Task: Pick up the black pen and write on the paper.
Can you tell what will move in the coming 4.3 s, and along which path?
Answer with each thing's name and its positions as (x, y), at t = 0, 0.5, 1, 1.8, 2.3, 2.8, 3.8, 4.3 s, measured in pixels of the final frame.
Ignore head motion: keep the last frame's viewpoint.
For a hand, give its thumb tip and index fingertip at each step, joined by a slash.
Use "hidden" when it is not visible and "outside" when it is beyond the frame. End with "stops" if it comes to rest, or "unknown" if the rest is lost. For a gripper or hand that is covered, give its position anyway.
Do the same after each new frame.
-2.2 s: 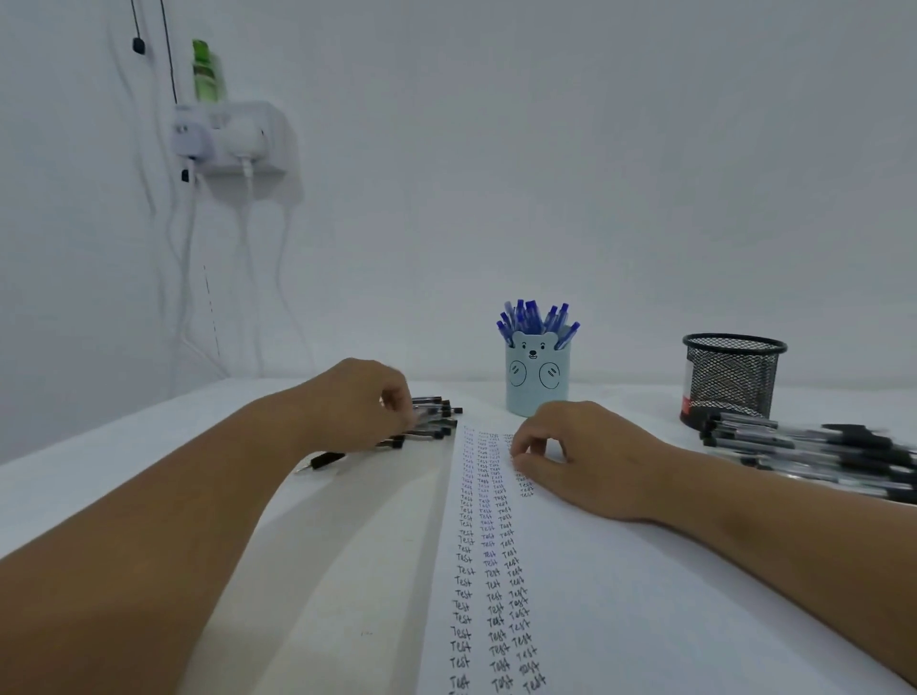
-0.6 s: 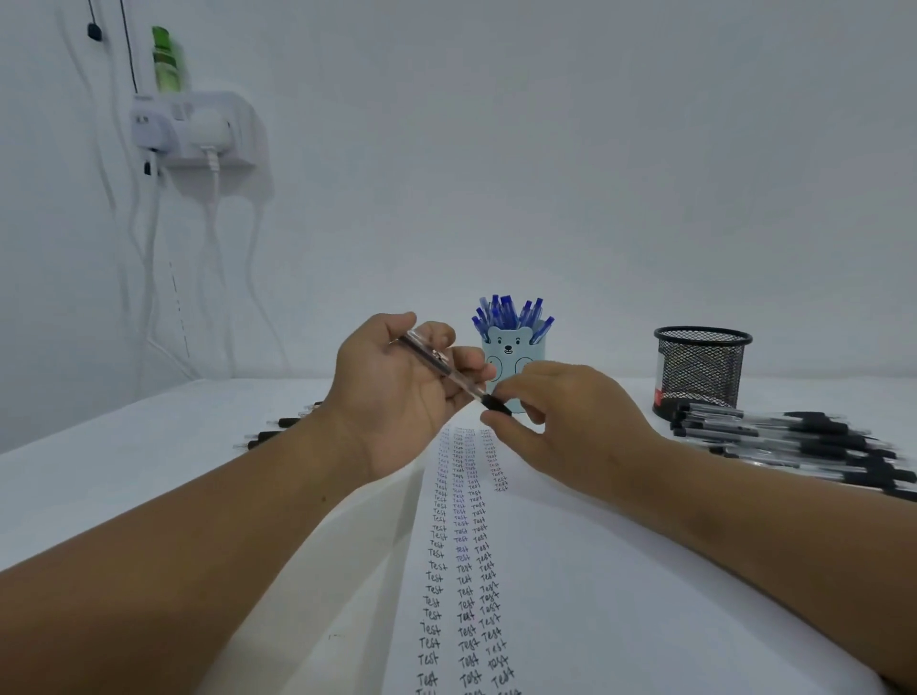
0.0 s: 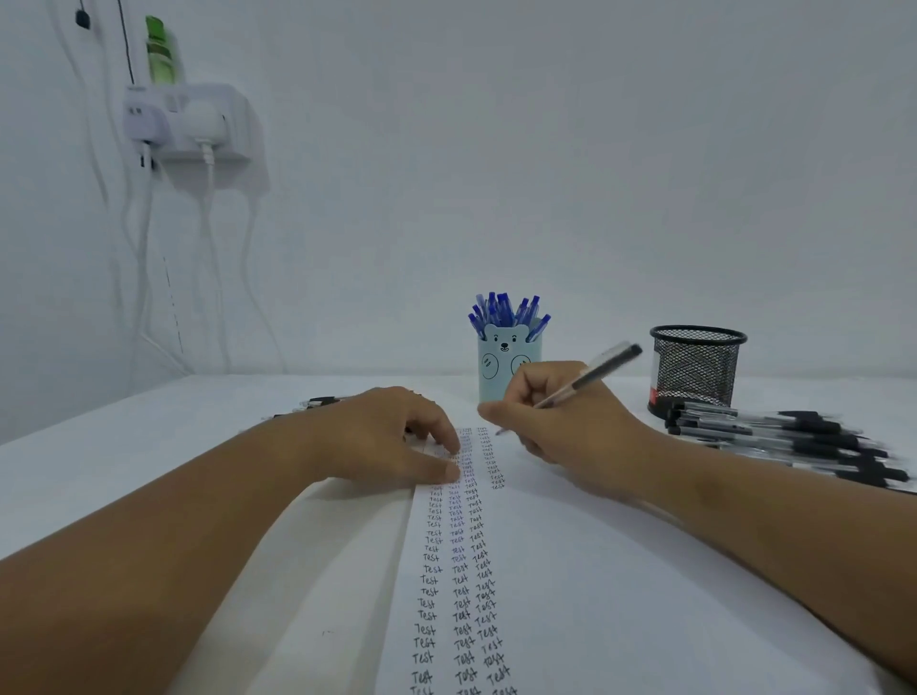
black pen with clear barrel: (570, 388) (541, 402) (535, 408) (540, 404) (538, 406) (542, 404) (541, 404) (553, 395)
right hand: (480, 407)/(514, 422) (485, 458)/(525, 449) (489, 463)/(520, 457) (486, 460)/(523, 453) (488, 464)/(518, 459) (492, 459)/(527, 454) (493, 460)/(522, 458) (477, 431)/(523, 446)

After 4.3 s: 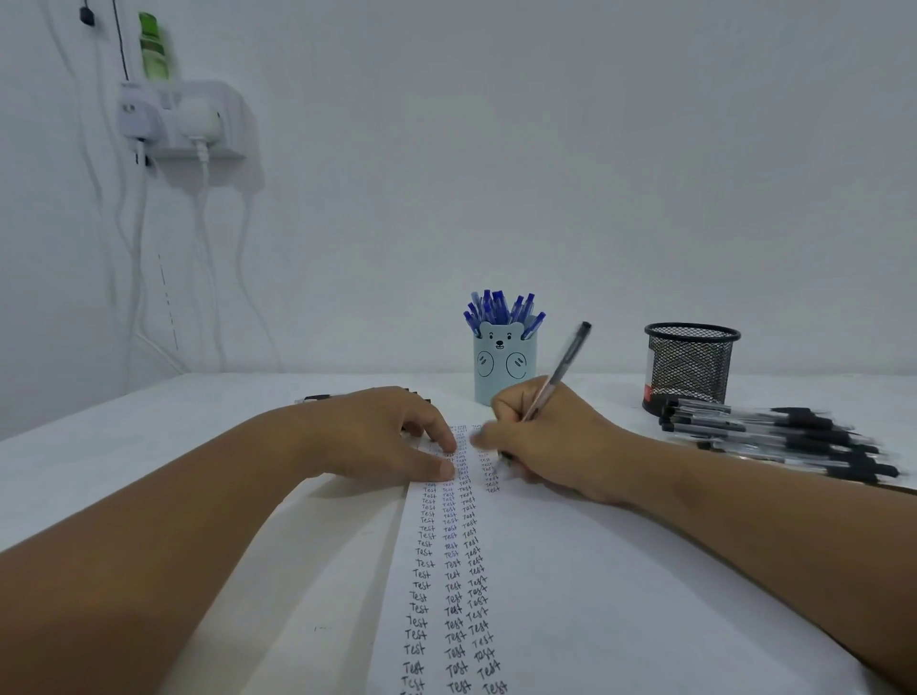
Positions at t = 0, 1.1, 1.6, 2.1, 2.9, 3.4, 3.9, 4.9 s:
black pen with clear barrel: (546, 391) (513, 393) (596, 370) (736, 404) (716, 420) stops
black pen with clear barrel: hidden hidden hidden hidden hidden (331, 415) (354, 351) (438, 377)
left hand: (458, 470)/(458, 452) (461, 470)/(460, 453) (468, 459)/(474, 442) (500, 466)/(496, 458) (409, 427)/(427, 415) (392, 425)/(405, 412) (339, 294)/(356, 298) (396, 318)/(411, 325)
right hand: (472, 428)/(517, 443) (487, 394)/(515, 420) (572, 370)/(557, 373) (715, 400)/(684, 390) (485, 443)/(486, 447) (482, 441)/(483, 450) (483, 443)/(482, 448) (464, 414)/(471, 411)

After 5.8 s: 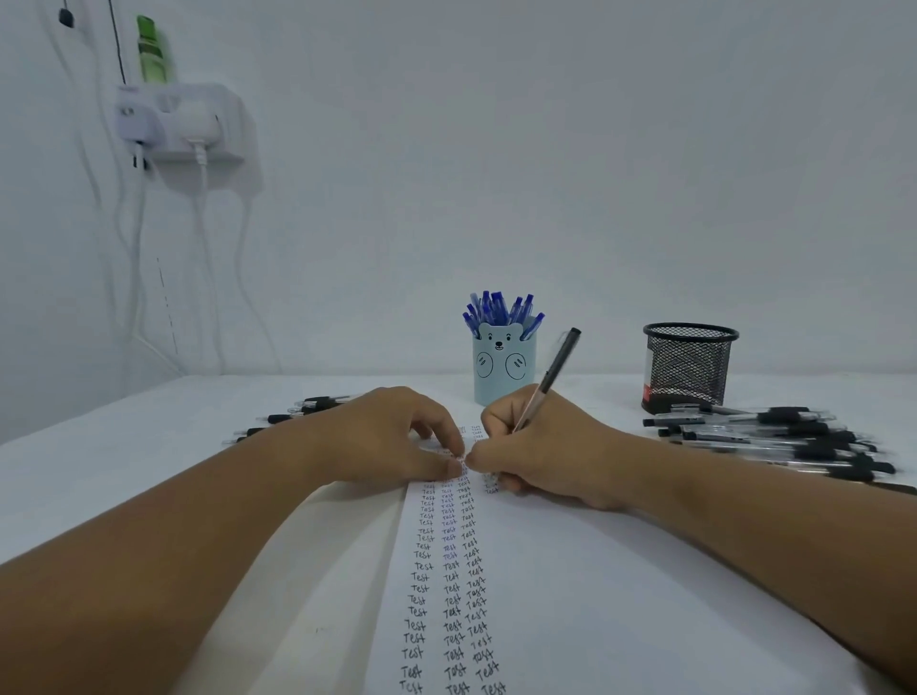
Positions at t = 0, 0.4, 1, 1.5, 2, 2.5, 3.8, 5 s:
black pen with clear barrel: (533, 404) (527, 406) (529, 409) (531, 407) (535, 406) (531, 405) (577, 362) (723, 398)
left hand: (466, 469)/(466, 456) (464, 467)/(466, 456) (466, 468)/(468, 457) (465, 466)/(467, 455) (466, 467)/(468, 456) (466, 466)/(468, 455) (471, 475)/(470, 457) (534, 483)/(521, 443)
right hand: (474, 463)/(515, 455) (479, 467)/(513, 463) (471, 468)/(512, 466) (475, 465)/(513, 461) (481, 465)/(513, 463) (477, 465)/(514, 462) (498, 353)/(528, 391) (715, 376)/(687, 382)

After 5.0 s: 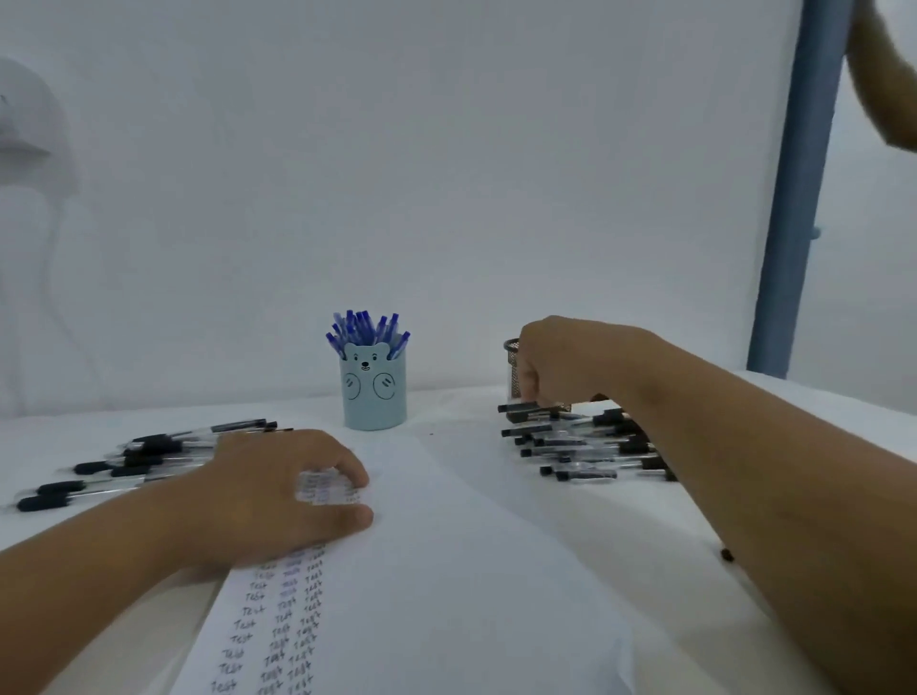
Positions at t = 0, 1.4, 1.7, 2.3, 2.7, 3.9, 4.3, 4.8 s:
black pen with clear barrel: hidden (167, 465) (137, 436) (175, 393) (259, 391) (395, 421) (390, 427) (389, 429)
left hand: (381, 511)/(382, 467) (209, 481)/(220, 463) (202, 418)/(210, 426) (101, 346)/(97, 344) (184, 331)/(191, 350) (324, 515)/(328, 484) stops
right hand: (560, 386)/(540, 392) (346, 472)/(349, 478) (348, 473)/(346, 480) (347, 475)/(347, 480) (322, 463)/(321, 404) (312, 490)/(362, 480) (345, 497)/(367, 490) (341, 500)/(364, 499)

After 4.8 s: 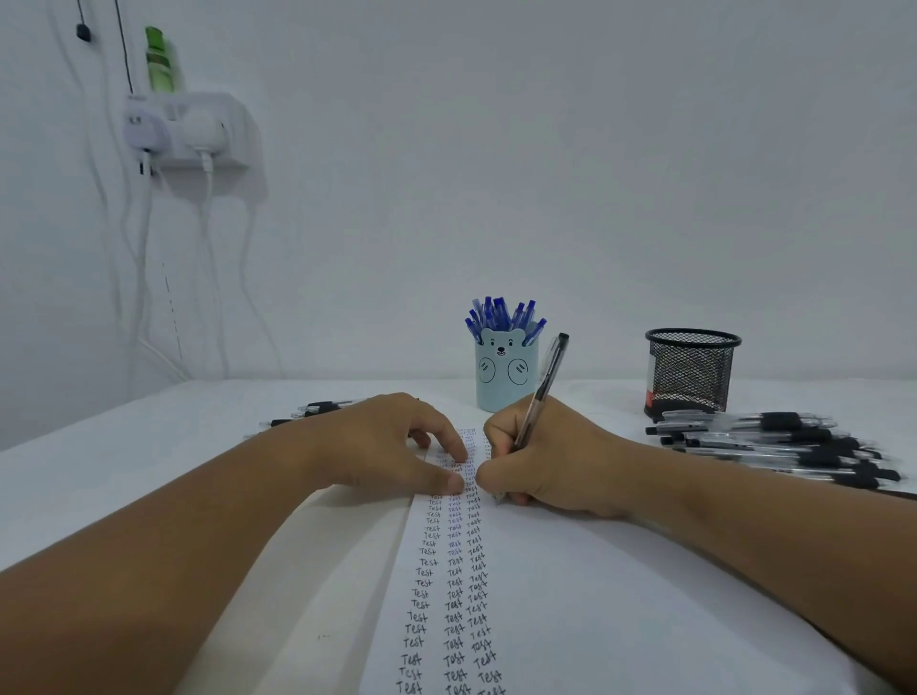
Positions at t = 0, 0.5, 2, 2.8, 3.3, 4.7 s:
black pen with clear barrel: (533, 413) (534, 412) (535, 412) (535, 409) (529, 352) (722, 410)
left hand: (466, 485)/(471, 458) (467, 486)/(470, 459) (467, 487)/(472, 458) (467, 486)/(471, 460) (468, 486)/(473, 458) (498, 453)/(494, 458)
right hand: (485, 476)/(510, 477) (485, 473)/(512, 471) (486, 474)/(520, 471) (485, 468)/(521, 466) (515, 358)/(519, 371) (726, 376)/(699, 393)

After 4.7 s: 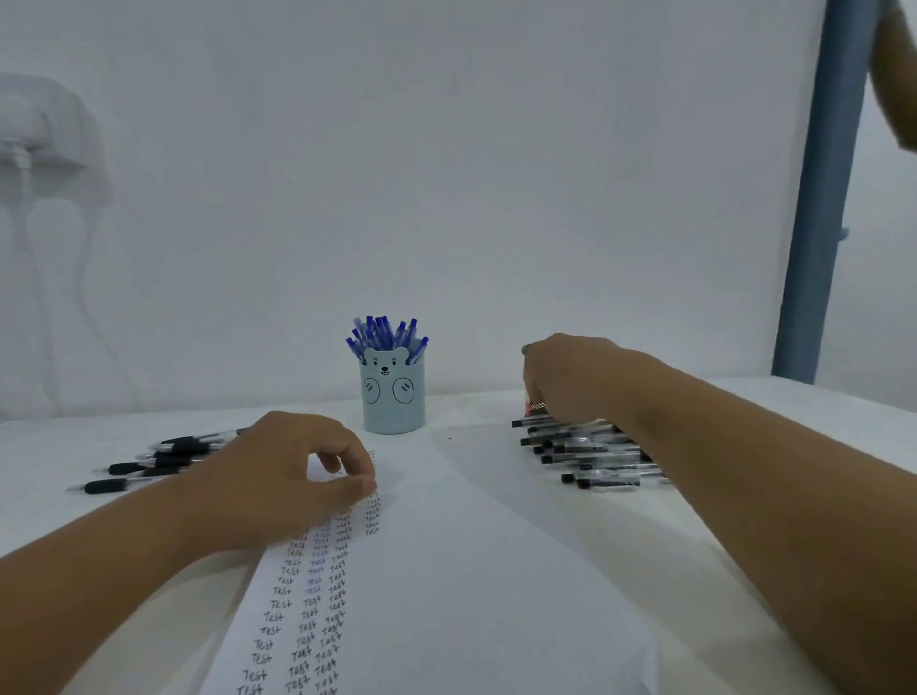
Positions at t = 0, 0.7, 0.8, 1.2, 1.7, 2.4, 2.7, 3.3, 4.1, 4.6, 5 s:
black pen with clear barrel: hidden hidden (198, 461) (199, 426) (248, 408) (434, 412) (412, 431) (406, 436) (406, 434) stops
left hand: (373, 479)/(368, 485) (240, 481)/(254, 468) (237, 476)/(248, 473) (221, 409)/(231, 418) (179, 370)/(163, 352) (317, 411)/(332, 426) (344, 502)/(347, 489) stops
right hand: (583, 386)/(563, 402) (369, 476)/(375, 487) (366, 478)/(371, 488) (365, 478)/(367, 486) (365, 478)/(361, 477) (385, 439)/(396, 451) (327, 466)/(370, 483) (353, 508)/(385, 503) (355, 504)/(385, 500) stops

